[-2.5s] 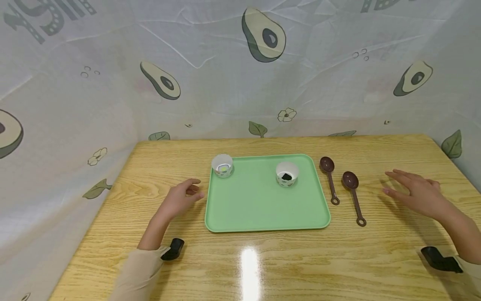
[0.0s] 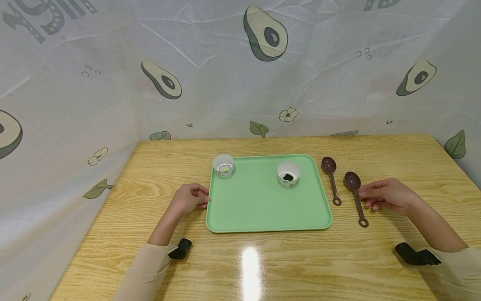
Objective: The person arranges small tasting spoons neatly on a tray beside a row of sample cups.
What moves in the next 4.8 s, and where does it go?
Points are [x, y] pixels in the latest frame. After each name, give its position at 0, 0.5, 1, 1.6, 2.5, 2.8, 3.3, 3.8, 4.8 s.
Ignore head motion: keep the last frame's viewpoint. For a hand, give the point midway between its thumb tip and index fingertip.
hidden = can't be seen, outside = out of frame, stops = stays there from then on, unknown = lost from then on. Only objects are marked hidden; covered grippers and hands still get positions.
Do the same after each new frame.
brown plastic spoon: [357, 197] [356, 198] [356, 198] [358, 196] [355, 184] [350, 180] [339, 177] [329, 178] [310, 176]
right hand: [353, 192] [351, 194] [350, 194] [352, 192] [349, 180] [343, 176] [333, 174] [322, 175] [305, 173]

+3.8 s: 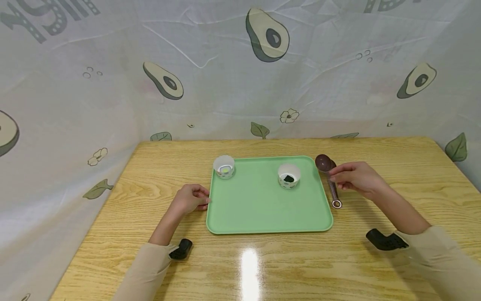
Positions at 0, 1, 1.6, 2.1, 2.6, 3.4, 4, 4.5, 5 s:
brown plastic spoon: [329, 180] [311, 178] [304, 176] [298, 176] [290, 175] [282, 174] [270, 175] [261, 179] [251, 184]
right hand: [323, 177] [305, 174] [300, 173] [293, 173] [286, 172] [278, 171] [265, 172] [256, 175] [247, 182]

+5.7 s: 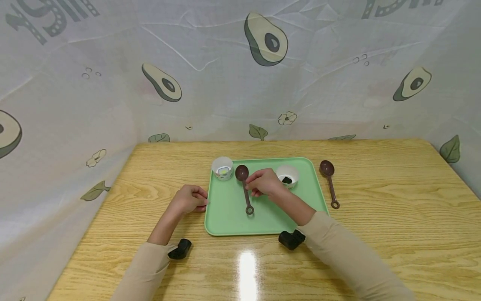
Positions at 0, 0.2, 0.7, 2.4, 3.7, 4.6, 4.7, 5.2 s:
right hand: [241, 186] [241, 186] [241, 187] [247, 181] [277, 160] [302, 156] [306, 156] [317, 158]

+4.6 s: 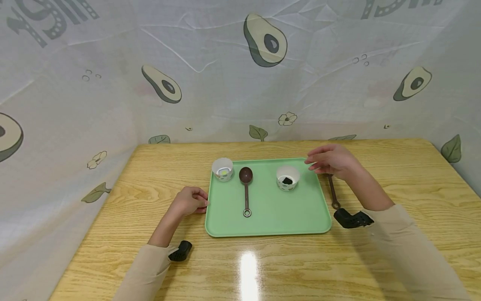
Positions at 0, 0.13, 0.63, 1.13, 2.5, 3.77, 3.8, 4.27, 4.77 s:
right hand: [302, 156] [306, 156] [317, 159] [325, 163] [329, 175] [325, 180] stops

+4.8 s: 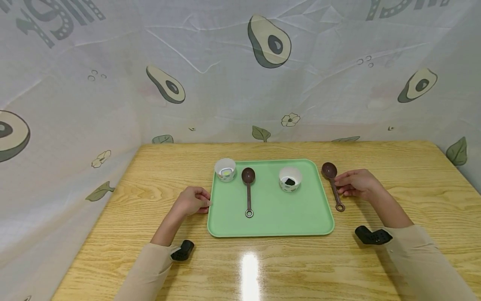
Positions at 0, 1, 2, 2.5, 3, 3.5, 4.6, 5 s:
brown plastic spoon: [334, 186] [334, 184] [330, 182] [324, 182] [317, 184] [312, 185] stops
right hand: [328, 182] [328, 179] [323, 177] [318, 178] [311, 180] [306, 181] stops

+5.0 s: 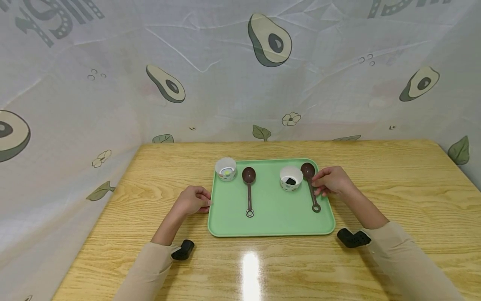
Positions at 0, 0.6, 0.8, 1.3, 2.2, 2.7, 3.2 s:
right hand: [306, 183] [310, 181] [313, 181] [323, 179] [345, 179] [351, 177] [354, 172]

